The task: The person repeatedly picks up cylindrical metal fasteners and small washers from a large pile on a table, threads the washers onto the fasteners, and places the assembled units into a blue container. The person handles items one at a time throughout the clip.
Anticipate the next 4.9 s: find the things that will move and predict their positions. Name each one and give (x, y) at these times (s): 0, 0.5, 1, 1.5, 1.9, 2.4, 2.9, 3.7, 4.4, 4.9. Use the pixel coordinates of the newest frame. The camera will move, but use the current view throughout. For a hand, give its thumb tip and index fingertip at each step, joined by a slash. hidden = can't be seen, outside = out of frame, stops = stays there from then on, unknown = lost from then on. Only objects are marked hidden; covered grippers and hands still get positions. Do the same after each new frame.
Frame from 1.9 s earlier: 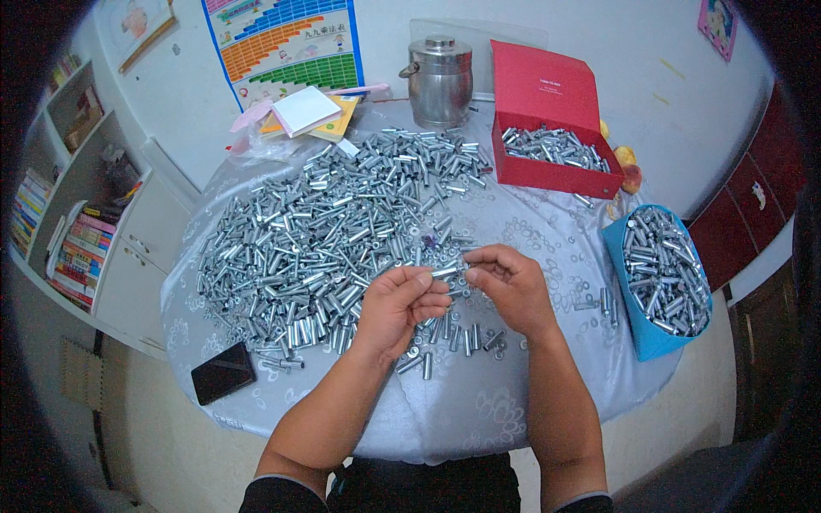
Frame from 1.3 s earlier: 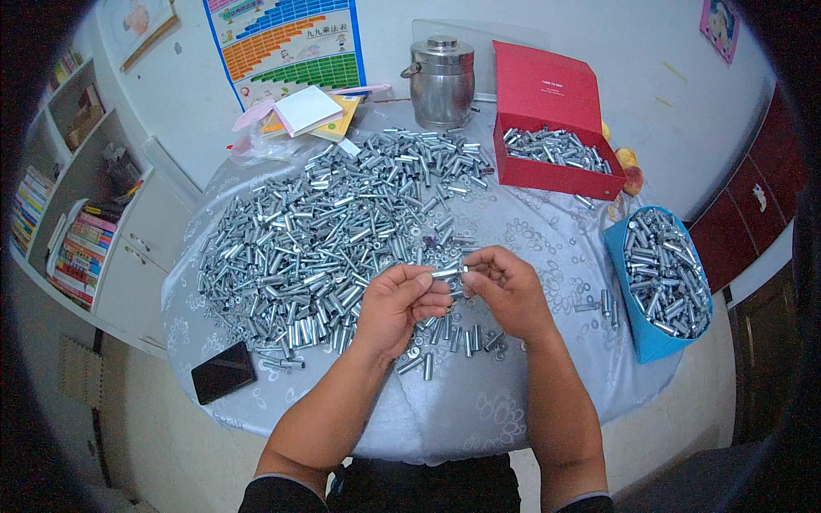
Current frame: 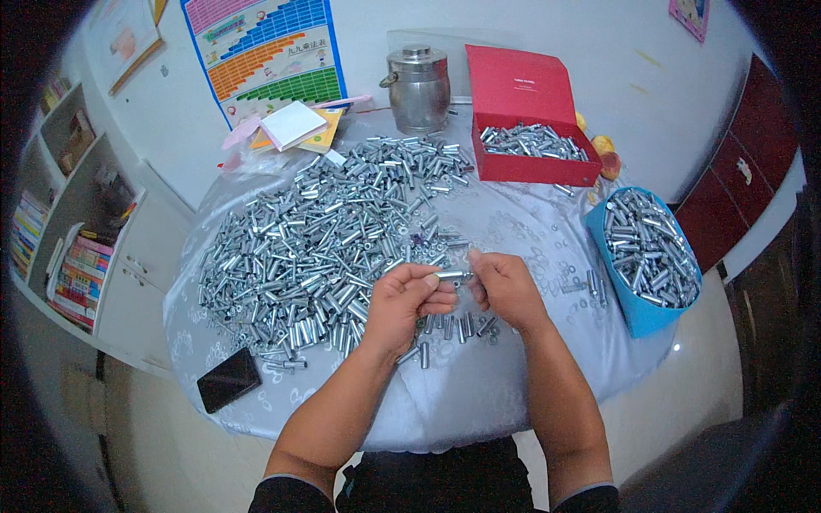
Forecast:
silver sleeved anchor bolt: (452, 274) (499, 301) (545, 323) (566, 327) (569, 323) (571, 318) (586, 298) stops
small metal nut: (471, 273) (515, 301) (558, 326) (570, 327) (579, 327) (582, 321) hidden hidden hidden hidden
left hand: (431, 278)/(438, 272) (481, 303)/(488, 295) (529, 321)/(535, 314) (553, 317)/(554, 318) (556, 316)/(557, 314) (559, 314)/(561, 309) (568, 299)/(567, 291) (370, 262)/(374, 254) (365, 300)/(368, 288) (358, 306)/(361, 300)
right hand: (470, 263)/(470, 282) (515, 309)/(509, 316) (559, 321)/(552, 325) (573, 334)/(573, 326) (578, 331)/(572, 333) (581, 328)/(576, 325) (603, 314)/(604, 304) (469, 240)/(468, 232) (460, 256)/(460, 256) (460, 267)/(458, 262)

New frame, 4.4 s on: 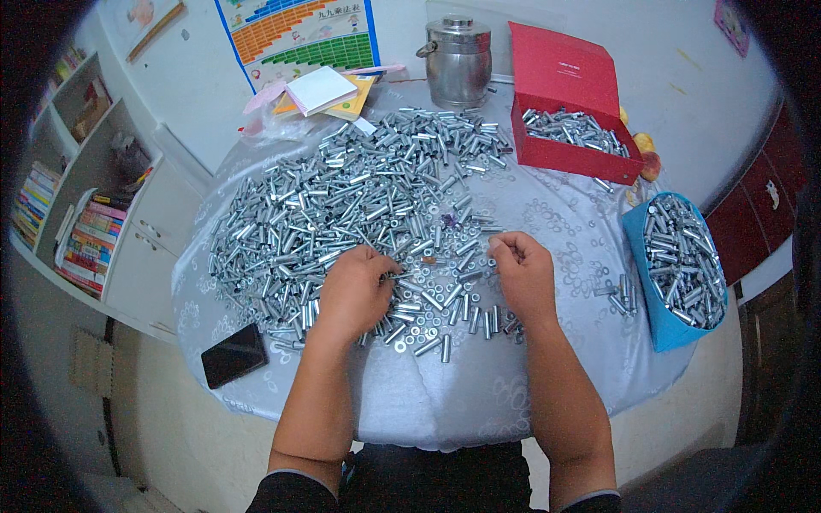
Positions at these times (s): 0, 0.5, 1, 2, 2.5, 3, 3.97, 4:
thin threaded metal bolt: hidden hidden hidden (418, 249) (433, 259) (431, 260) (439, 261) (441, 261)
cylindrical metal sleeve: hidden hidden (469, 266) (464, 246) (464, 244) (456, 247) (450, 262) (452, 263)
left hand: (387, 282)/(391, 269) (379, 287)/(383, 282) (391, 294)/(386, 284) (408, 262)/(412, 253) (421, 271)/(427, 259) (421, 271)/(427, 260) (432, 263)/(440, 252) (436, 263)/(444, 252)
right hand: (495, 244)/(493, 244) (492, 255)/(491, 250) (460, 269)/(463, 257) (470, 243)/(462, 233) (483, 234)/(470, 232) (474, 239)/(464, 234) (465, 254)/(475, 275) (468, 253)/(477, 275)

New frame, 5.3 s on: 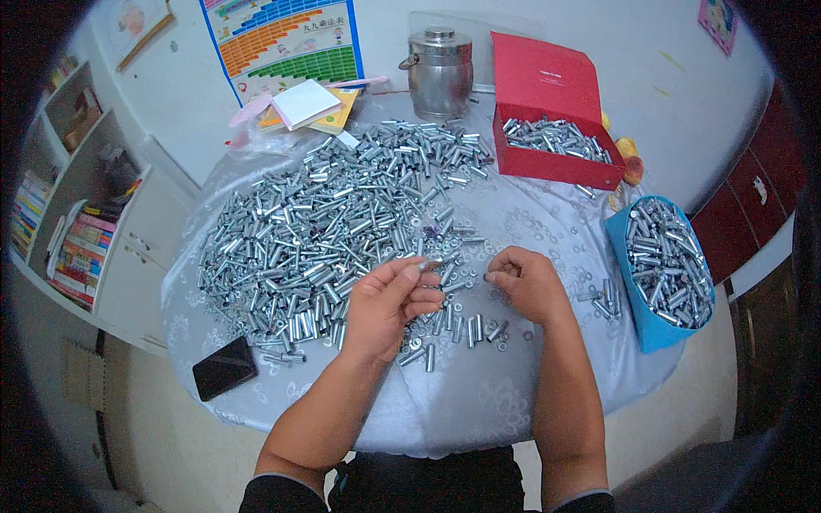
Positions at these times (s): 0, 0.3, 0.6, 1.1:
thin threaded metal bolt: (428, 265) (434, 269) (443, 275) (441, 273)
cylindrical metal sleeve: (426, 265) (433, 269) (442, 275) (440, 274)
small metal washer: (486, 277) (478, 265) (468, 267) (458, 267)
left hand: (410, 268)/(422, 260) (420, 271)/(434, 266) (427, 276)/(442, 273) (422, 275)/(440, 274)
right hand: (493, 283)/(495, 276) (486, 263)/(484, 257) (477, 265)/(472, 259) (469, 268)/(463, 258)

